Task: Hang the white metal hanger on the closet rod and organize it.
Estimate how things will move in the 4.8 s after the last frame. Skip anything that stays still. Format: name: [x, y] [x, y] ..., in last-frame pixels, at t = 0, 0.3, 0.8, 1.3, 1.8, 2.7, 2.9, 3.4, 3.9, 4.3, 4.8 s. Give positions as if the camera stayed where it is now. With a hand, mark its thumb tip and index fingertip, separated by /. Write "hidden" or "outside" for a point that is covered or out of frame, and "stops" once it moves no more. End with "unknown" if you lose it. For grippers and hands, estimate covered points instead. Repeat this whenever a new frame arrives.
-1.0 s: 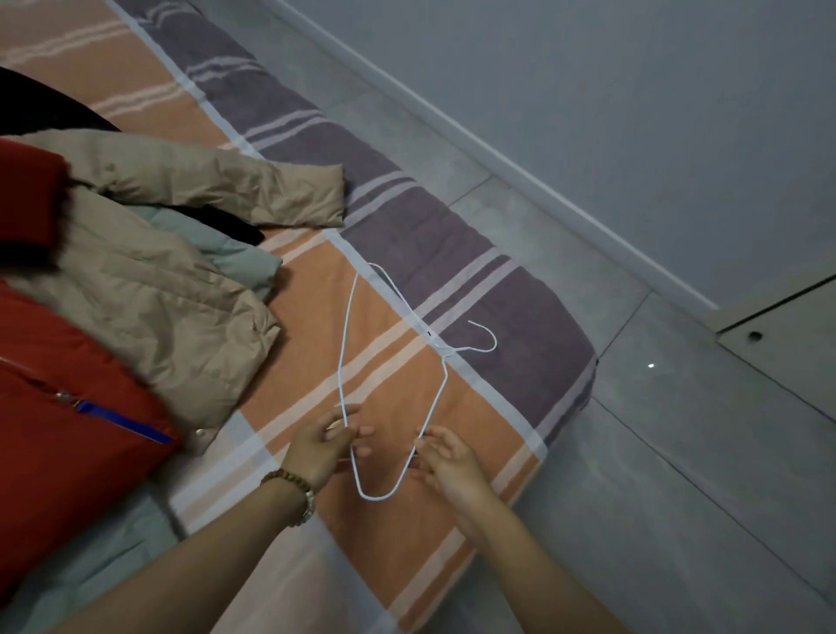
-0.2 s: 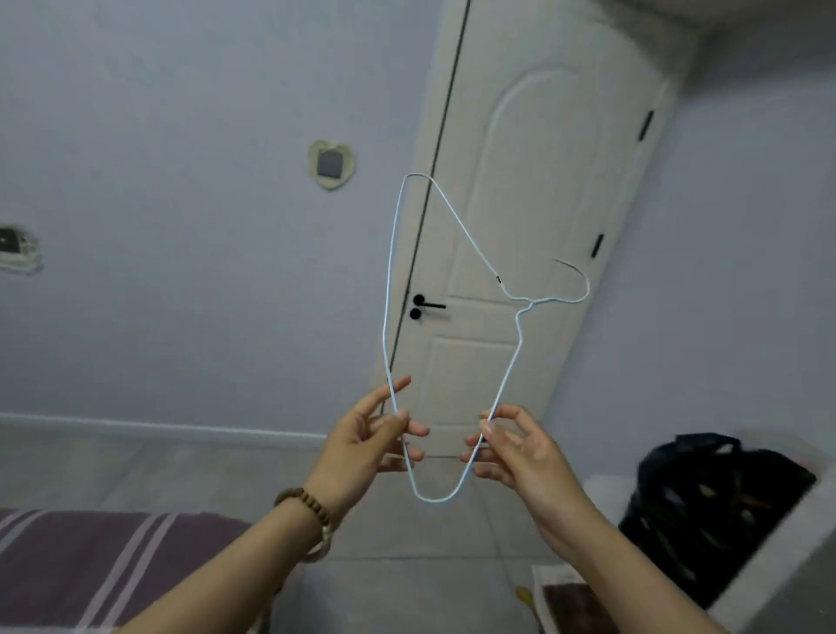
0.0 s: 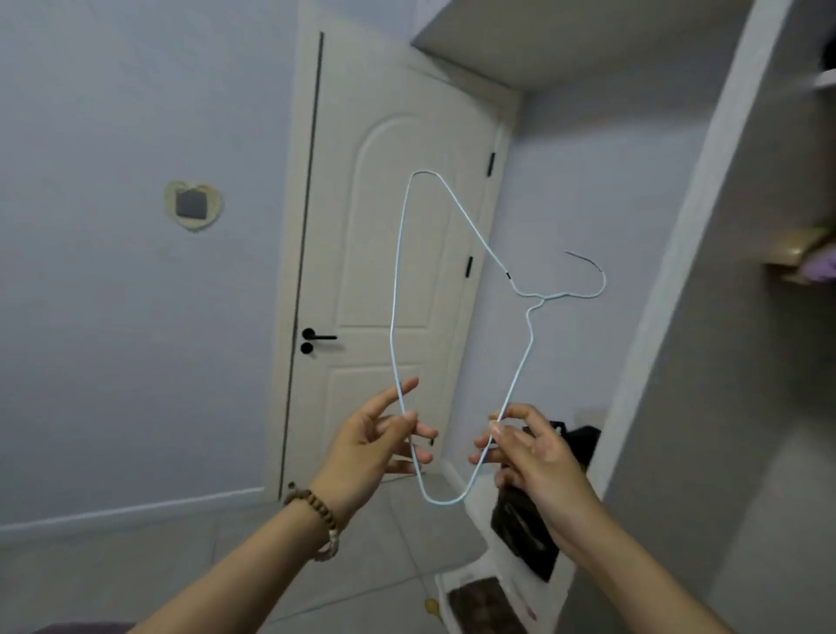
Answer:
white metal wire hanger: [466, 324] [830, 298] outside outside outside outside outside outside outside outside outside
left hand: [416, 417]/[420, 380] [695, 403]/[694, 365] outside outside outside outside outside outside outside outside outside
right hand: [491, 424]/[489, 421] [803, 435]/[800, 420] outside outside outside outside outside outside outside outside outside

